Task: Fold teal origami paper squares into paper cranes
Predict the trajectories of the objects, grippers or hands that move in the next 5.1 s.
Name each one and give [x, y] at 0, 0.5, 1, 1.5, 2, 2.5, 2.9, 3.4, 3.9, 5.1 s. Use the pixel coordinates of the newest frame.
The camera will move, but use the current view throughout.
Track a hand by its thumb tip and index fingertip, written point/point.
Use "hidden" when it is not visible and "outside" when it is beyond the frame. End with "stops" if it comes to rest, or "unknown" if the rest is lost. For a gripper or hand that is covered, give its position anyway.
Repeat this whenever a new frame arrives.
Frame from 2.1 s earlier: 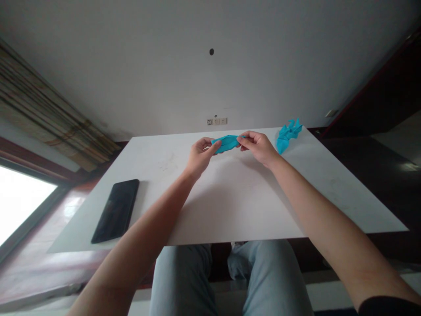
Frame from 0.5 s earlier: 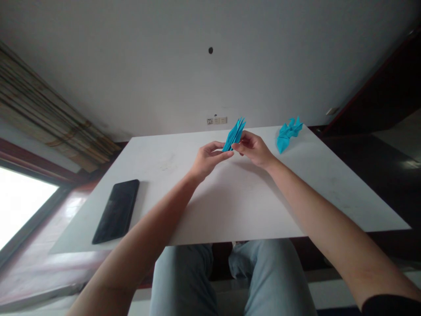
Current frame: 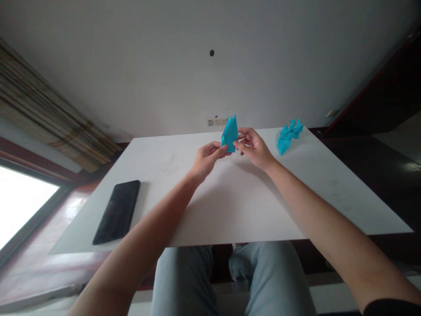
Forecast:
teal origami paper crane: [230, 136] [229, 137] [228, 144] [231, 144] [227, 143] [226, 148] [228, 147] [227, 148] [227, 151] [224, 157]
left hand: [229, 146]/[225, 151] [230, 148]/[221, 140] [224, 142]/[224, 145] [230, 148]/[227, 147] [228, 146]/[224, 139] [229, 146]/[224, 147] [231, 149]/[221, 146] [227, 144]/[218, 142] [228, 144]/[219, 142] [220, 139]/[213, 133]
right hand: [231, 144]/[235, 135] [230, 145]/[235, 135] [229, 147]/[234, 146] [227, 154]/[236, 146] [228, 148]/[233, 137] [231, 146]/[229, 148] [229, 149]/[235, 139] [226, 153]/[230, 147] [225, 155]/[229, 149] [223, 162]/[227, 157]

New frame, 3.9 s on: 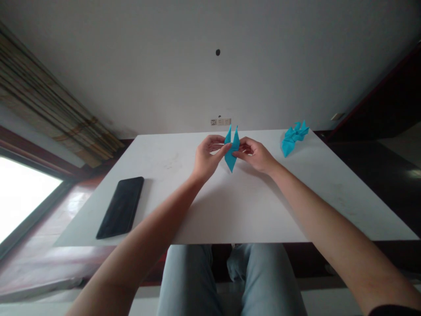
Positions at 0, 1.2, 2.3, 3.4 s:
left hand: [234, 144]/[224, 142] [226, 139]/[219, 132] [235, 149]/[230, 151] [233, 147]/[227, 148]
right hand: [230, 155]/[233, 149] [227, 162]/[231, 157] [244, 139]/[245, 137] [244, 137]/[250, 137]

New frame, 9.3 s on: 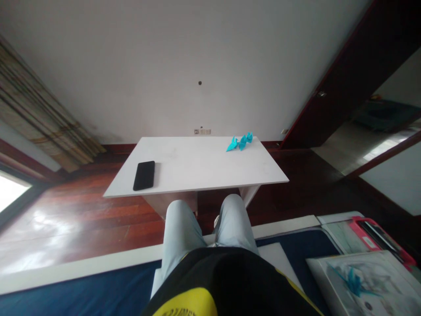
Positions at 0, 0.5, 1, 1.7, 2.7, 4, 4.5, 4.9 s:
teal origami paper crane: [232, 145] [232, 145] [232, 145] [217, 135] [206, 142] stops

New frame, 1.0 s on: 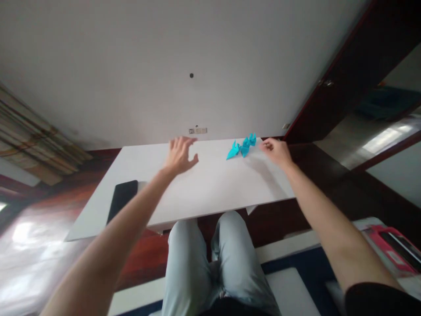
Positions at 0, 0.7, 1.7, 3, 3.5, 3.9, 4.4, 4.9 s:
teal origami paper crane: [234, 151] [215, 141] [202, 151] [202, 151] [199, 147] stops
left hand: [198, 154]/[197, 143] [206, 161]/[205, 160] [204, 154]/[203, 158] [205, 155]/[202, 158] [200, 151]/[197, 150] [203, 153]/[202, 151] [202, 153]/[200, 149] [200, 152]/[196, 151]

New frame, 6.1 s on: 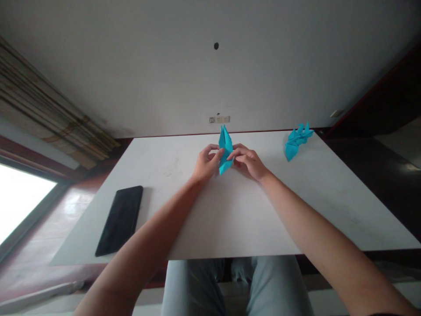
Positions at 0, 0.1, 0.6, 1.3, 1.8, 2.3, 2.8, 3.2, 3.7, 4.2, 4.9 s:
teal origami paper crane: [226, 150] [227, 151] [224, 150] [225, 151] [227, 154] [226, 155] [225, 161] [218, 156] [223, 154] [225, 156] [228, 155]
left hand: [226, 149]/[222, 152] [225, 148]/[221, 151] [228, 151]/[217, 149] [229, 151]/[223, 150] [226, 153]/[221, 154] [224, 153]/[222, 155] [223, 161]/[220, 162] [217, 148]/[214, 150] [224, 146]/[215, 146] [231, 154]/[222, 148] [227, 151]/[222, 150]
right hand: [231, 156]/[230, 159] [230, 154]/[230, 159] [231, 151]/[229, 150] [229, 154]/[229, 141] [235, 152]/[230, 144] [234, 156]/[233, 148] [231, 158]/[229, 154] [230, 161]/[229, 158] [229, 156]/[232, 151] [230, 154]/[230, 156] [227, 158]/[238, 143]

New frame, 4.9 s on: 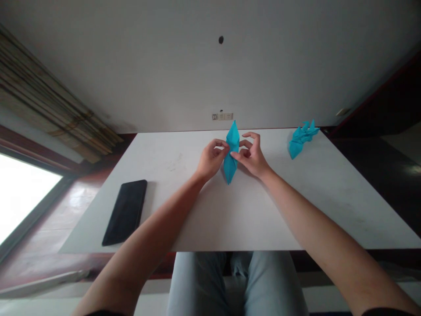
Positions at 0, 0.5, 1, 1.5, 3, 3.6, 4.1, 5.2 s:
teal origami paper crane: [232, 152] [231, 146] [234, 145] [236, 149] [234, 142] [230, 142] [233, 147] [231, 147]
left hand: [231, 148]/[225, 147] [228, 155]/[224, 144] [232, 146]/[223, 146] [235, 148]/[225, 151] [234, 148]/[221, 144] [227, 142]/[217, 141] [225, 142]/[229, 147] [224, 140]/[221, 137]
right hand: [231, 155]/[242, 139] [234, 149]/[238, 148] [235, 147]/[240, 150] [235, 152]/[243, 151] [238, 144]/[245, 141] [237, 144]/[242, 138] [240, 142]/[239, 145] [235, 146]/[242, 141]

